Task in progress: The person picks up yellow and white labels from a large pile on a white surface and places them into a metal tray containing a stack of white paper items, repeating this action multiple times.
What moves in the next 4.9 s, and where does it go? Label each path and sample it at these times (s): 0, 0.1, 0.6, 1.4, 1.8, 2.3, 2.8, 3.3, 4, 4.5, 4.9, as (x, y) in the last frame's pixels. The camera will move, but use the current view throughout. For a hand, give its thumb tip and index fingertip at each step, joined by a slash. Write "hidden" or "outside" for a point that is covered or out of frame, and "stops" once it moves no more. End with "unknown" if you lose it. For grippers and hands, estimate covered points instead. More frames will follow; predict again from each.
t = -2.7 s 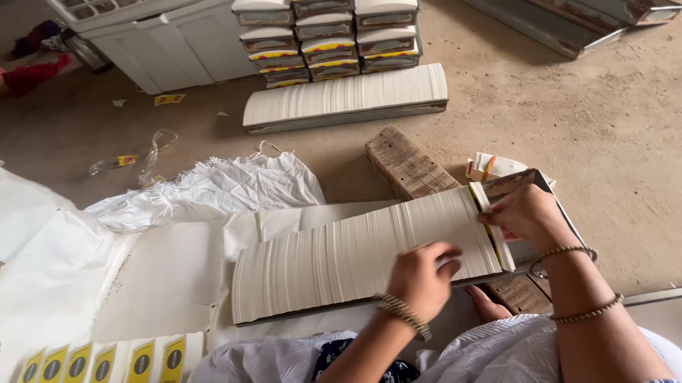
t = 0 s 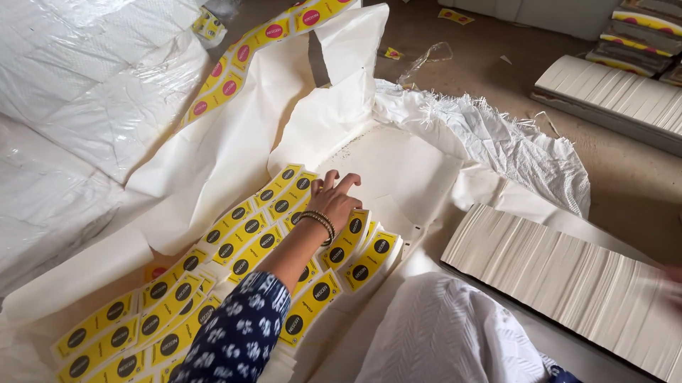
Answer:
bundle of yellow and white labels: (345, 240) (345, 240) (343, 240) (326, 238) (336, 236) (321, 249) (335, 232) (423, 185) (434, 341) (438, 350) (434, 357)
left hand: (349, 208)/(359, 214) (346, 211)/(356, 215) (336, 214)/(353, 195) (305, 245)/(290, 225) (301, 245)/(286, 226) (299, 247)/(285, 227) (296, 244)/(284, 226) (298, 242)/(283, 223) (349, 271)/(356, 264) (401, 370)/(408, 320) (422, 352)/(409, 309)

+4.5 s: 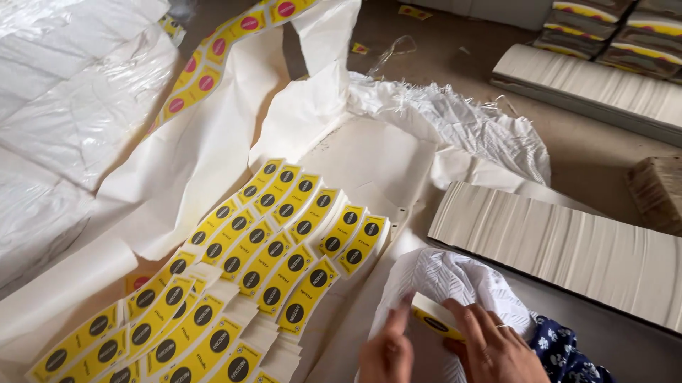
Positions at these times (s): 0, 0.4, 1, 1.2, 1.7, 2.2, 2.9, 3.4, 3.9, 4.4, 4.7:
bundle of yellow and white labels: (438, 318) (433, 323) outside outside outside hidden hidden hidden hidden hidden hidden
left hand: (408, 337)/(407, 294) (424, 321)/(408, 282) (611, 294)/(607, 263) (587, 283)/(582, 259) outside outside (620, 285)/(611, 250) (303, 230)/(310, 216) (325, 190)/(336, 193) (308, 215)/(325, 190) (293, 227)/(315, 202)
right hand: (448, 342)/(448, 296) (455, 341)/(450, 304) outside outside outside outside outside unknown

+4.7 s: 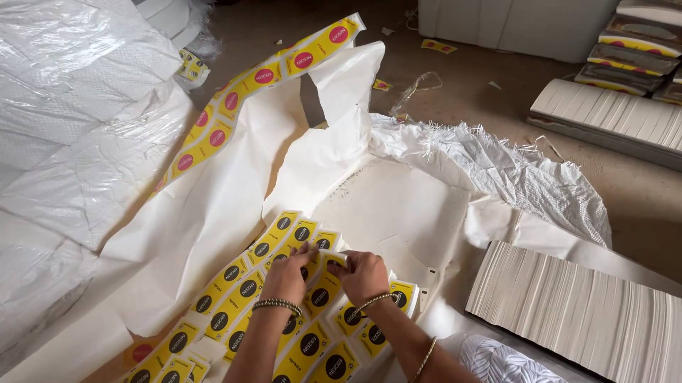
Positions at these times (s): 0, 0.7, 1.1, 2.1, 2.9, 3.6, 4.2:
bundle of yellow and white labels: (326, 283) (321, 271) (320, 267) (318, 264) (419, 162) outside outside
left hand: (295, 272)/(318, 245) (305, 301)/(278, 281) (307, 299)/(278, 282) (303, 303)/(274, 285) (305, 315)/(274, 292) outside/(421, 367) outside
right hand: (328, 268)/(339, 266) (319, 268)/(330, 273) (323, 260)/(331, 271) (318, 264)/(335, 276) (419, 193)/(433, 170) outside outside

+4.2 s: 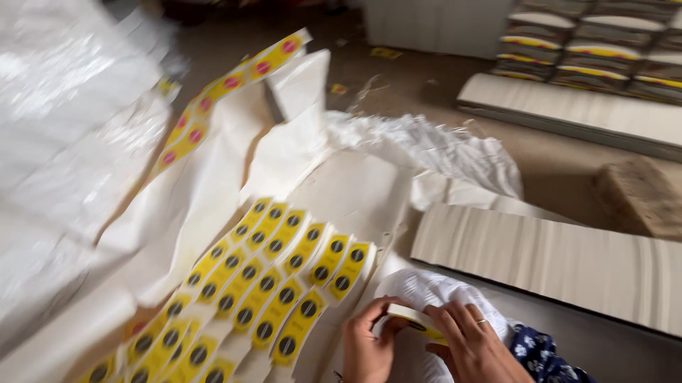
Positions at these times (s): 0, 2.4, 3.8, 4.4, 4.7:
left hand: (393, 322)/(403, 302) (313, 227)/(326, 230) (286, 269)/(286, 245) (286, 269)/(265, 255) (282, 269)/(264, 255)
right hand: (434, 344)/(429, 307) (571, 253)/(549, 238) (305, 255)/(309, 251) (304, 256)/(313, 255) (300, 255)/(302, 251)

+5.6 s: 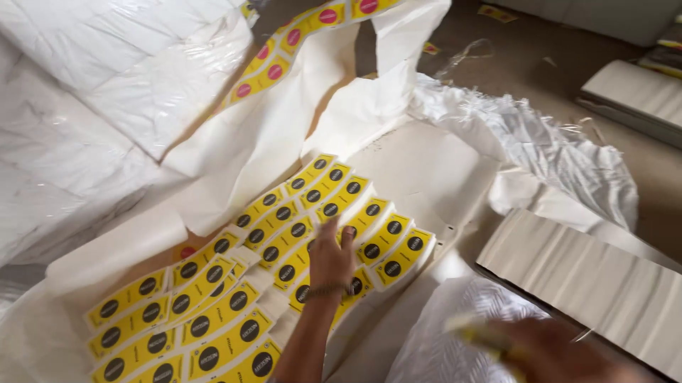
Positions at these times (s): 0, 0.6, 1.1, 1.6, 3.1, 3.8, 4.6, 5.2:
bundle of yellow and white labels: (485, 338) (498, 371) outside outside hidden hidden hidden hidden
bundle of yellow and white labels: hidden hidden hidden hidden (377, 239) (375, 235) (385, 230) (445, 194)
left hand: (347, 229)/(336, 217) (470, 365)/(487, 343) (658, 368)/(652, 329) outside (383, 205)/(395, 212) (368, 217)/(375, 185) (354, 221)/(370, 196) (342, 253)/(325, 224)
right hand: (524, 345)/(522, 317) outside/(531, 350) outside outside outside/(668, 307) (373, 230)/(380, 236) (383, 226)/(386, 234) (436, 199)/(435, 190)

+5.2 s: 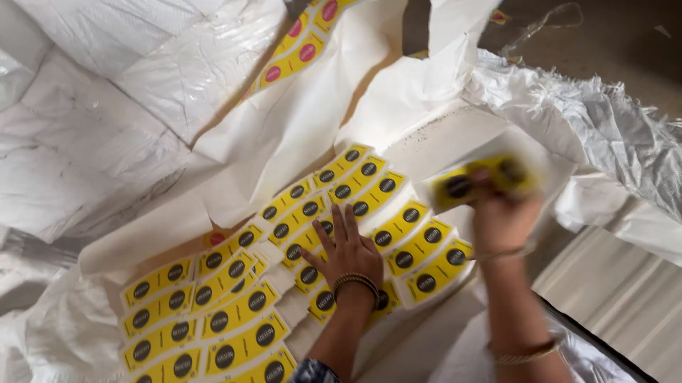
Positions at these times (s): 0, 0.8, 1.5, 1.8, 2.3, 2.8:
bundle of yellow and white labels: (482, 181) outside outside outside hidden outside
left hand: (362, 238)/(345, 206) (405, 298)/(425, 274) outside/(504, 361) outside outside unknown
right hand: (472, 184)/(471, 174) outside outside outside unknown

